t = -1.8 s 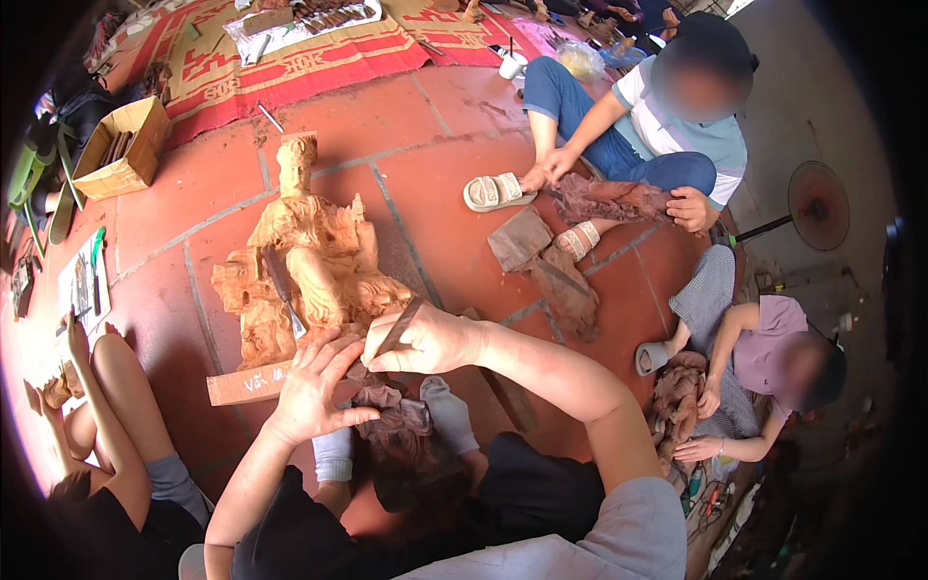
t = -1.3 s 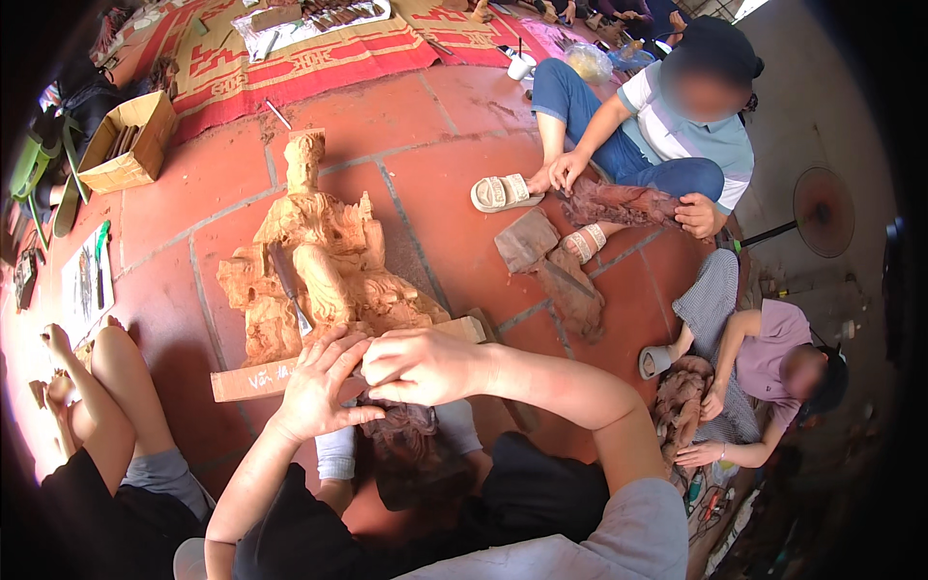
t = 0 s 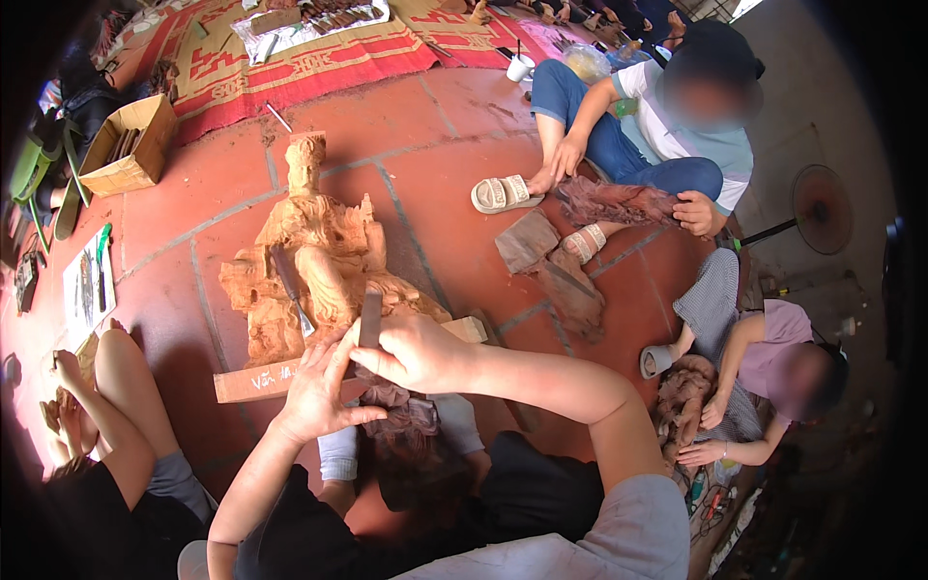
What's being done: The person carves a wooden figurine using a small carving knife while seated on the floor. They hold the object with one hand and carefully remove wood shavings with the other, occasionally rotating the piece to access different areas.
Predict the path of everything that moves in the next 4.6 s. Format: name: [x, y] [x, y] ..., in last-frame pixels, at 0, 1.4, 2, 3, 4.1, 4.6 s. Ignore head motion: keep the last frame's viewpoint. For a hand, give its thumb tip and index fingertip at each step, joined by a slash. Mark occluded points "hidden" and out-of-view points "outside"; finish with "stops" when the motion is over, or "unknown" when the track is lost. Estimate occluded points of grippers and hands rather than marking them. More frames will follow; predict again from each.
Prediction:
flat metal carving knife: [371, 319] [410, 337] [411, 324] [395, 352] hidden [392, 363]
right hand: [358, 365]/[355, 351] [378, 377]/[378, 369] [375, 371]/[378, 364] [366, 383]/[371, 376] [367, 390]/[365, 377] [393, 399]/[396, 388]

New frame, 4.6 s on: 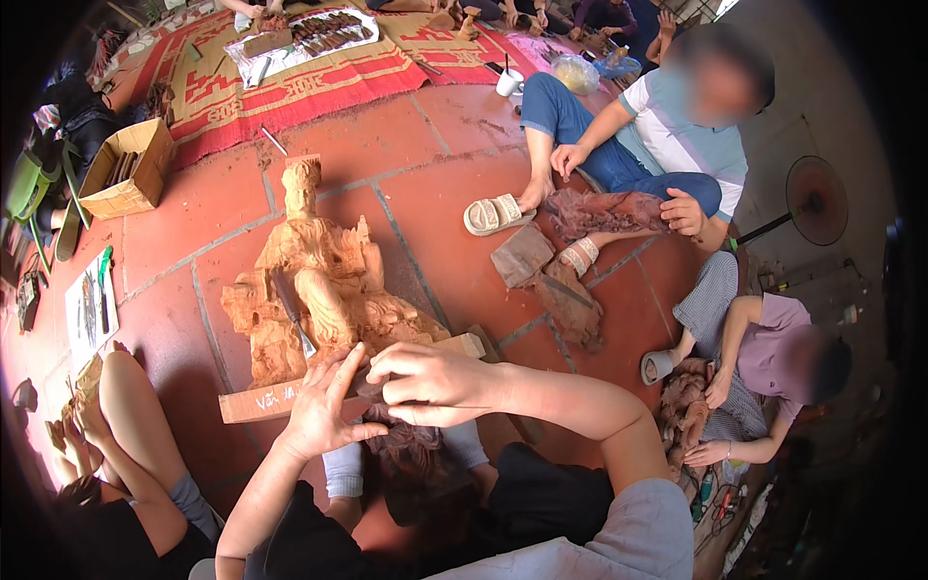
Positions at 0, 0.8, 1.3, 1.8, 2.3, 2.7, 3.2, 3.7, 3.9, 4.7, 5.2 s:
flat metal carving knife: [394, 378] [409, 374] [417, 371] [414, 384] [417, 359] [431, 350] [421, 369] [410, 362] [396, 360] [421, 360] [425, 365]
right hand: [397, 413]/[399, 402] [394, 414]/[401, 400] [398, 402]/[396, 391] [402, 403]/[398, 391] [402, 391]/[401, 381] [402, 390]/[404, 380] [400, 398]/[401, 387] [402, 388]/[400, 380] [387, 396]/[395, 385] [395, 397]/[400, 387] [388, 406]/[390, 396]

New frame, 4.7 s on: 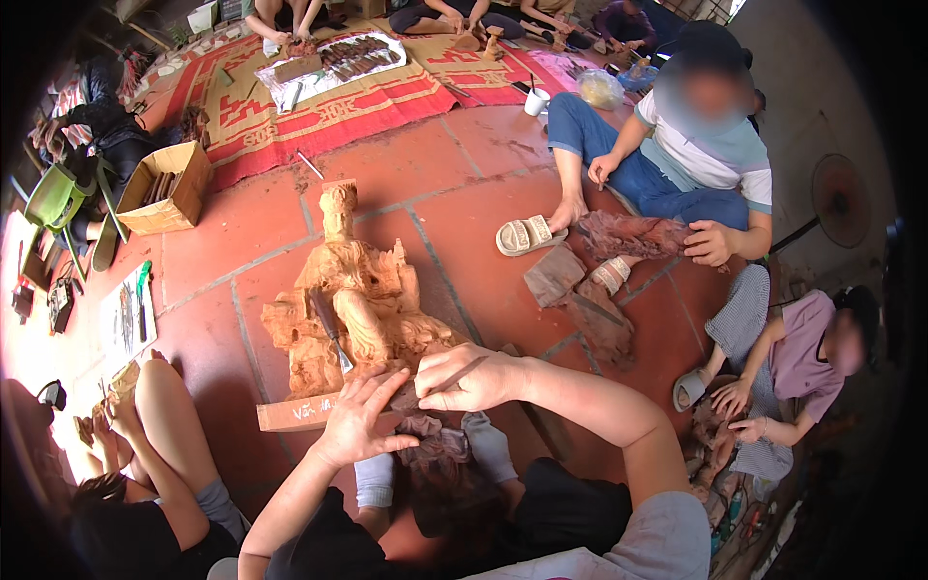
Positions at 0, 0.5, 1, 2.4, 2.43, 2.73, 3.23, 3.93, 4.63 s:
flat metal carving knife: [452, 377] [456, 382] [459, 387] [441, 393] [452, 375] hidden hidden hidden hidden
left hand: [417, 445]/[403, 372] [416, 444]/[403, 371] [422, 444]/[407, 368] [418, 446]/[404, 369] [416, 446]/[403, 369] [414, 447]/[399, 370] [398, 447]/[381, 381] [387, 448]/[372, 378] [398, 445]/[373, 377]
right hand: [427, 411]/[432, 402] [420, 419]/[422, 411] [421, 411]/[428, 402] [425, 413]/[433, 399] [424, 408]/[435, 394] [416, 415]/[419, 404] [386, 421]/[393, 414] [378, 420]/[388, 411] [395, 421]/[401, 409]

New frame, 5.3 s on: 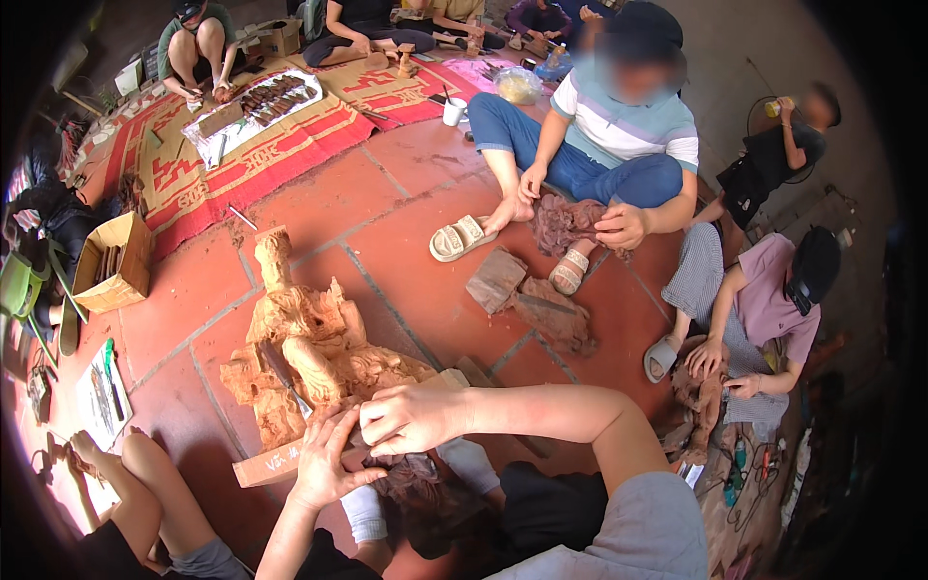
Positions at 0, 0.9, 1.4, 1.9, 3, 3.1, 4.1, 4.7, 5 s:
flat metal carving knife: hidden [375, 409] [368, 422] [389, 431] [404, 396] [404, 416] [401, 407] [371, 391] [367, 409]
right hand: [378, 453]/[381, 441] [372, 445]/[375, 433] [372, 448]/[373, 438] [378, 449]/[381, 440] [374, 429]/[381, 424] [380, 450]/[388, 441] [386, 444]/[388, 434] [376, 440]/[375, 428] [374, 442]/[376, 431]

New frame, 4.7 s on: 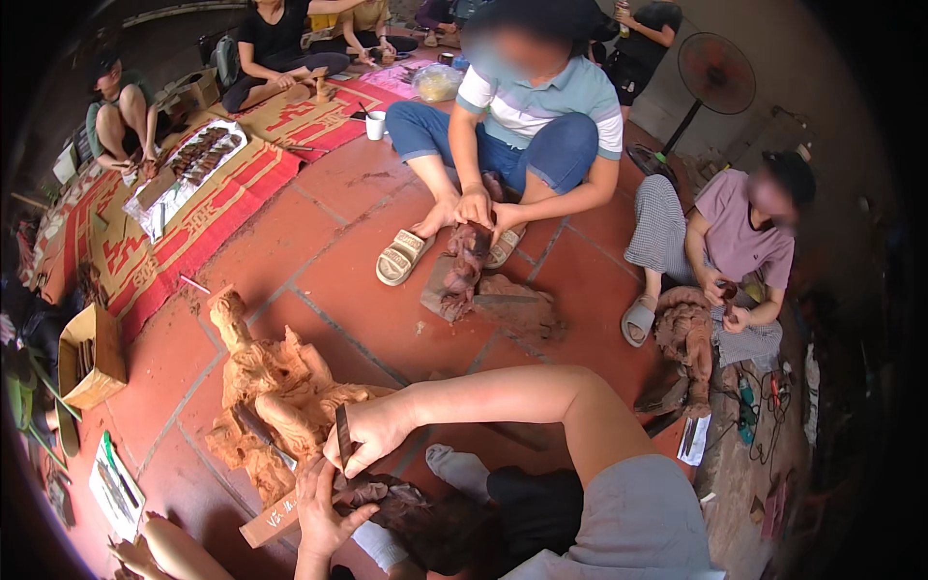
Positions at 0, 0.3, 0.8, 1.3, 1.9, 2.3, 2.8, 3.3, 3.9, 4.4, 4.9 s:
flat metal carving knife: [342, 434] [343, 452] [352, 438] [343, 445] [343, 454] [344, 467] [338, 451] [346, 464] [343, 451] [352, 480] [347, 440]
right hand: [358, 480]/[355, 468] [358, 482]/[358, 471] [362, 480]/[361, 470] [359, 480]/[353, 471] [360, 484]/[353, 475] [358, 488]/[350, 479] [357, 484]/[350, 475] [361, 489]/[344, 484] [354, 481]/[349, 476] stops

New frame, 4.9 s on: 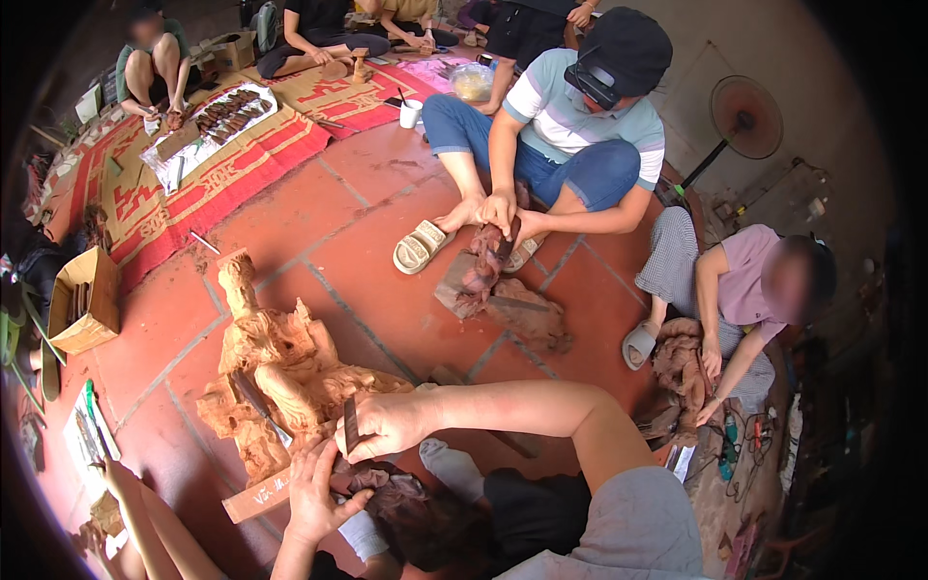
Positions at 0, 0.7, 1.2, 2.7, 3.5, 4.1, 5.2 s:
flat metal carving knife: [351, 423] [352, 431] hidden [337, 423] [359, 466] [355, 435] [352, 424]

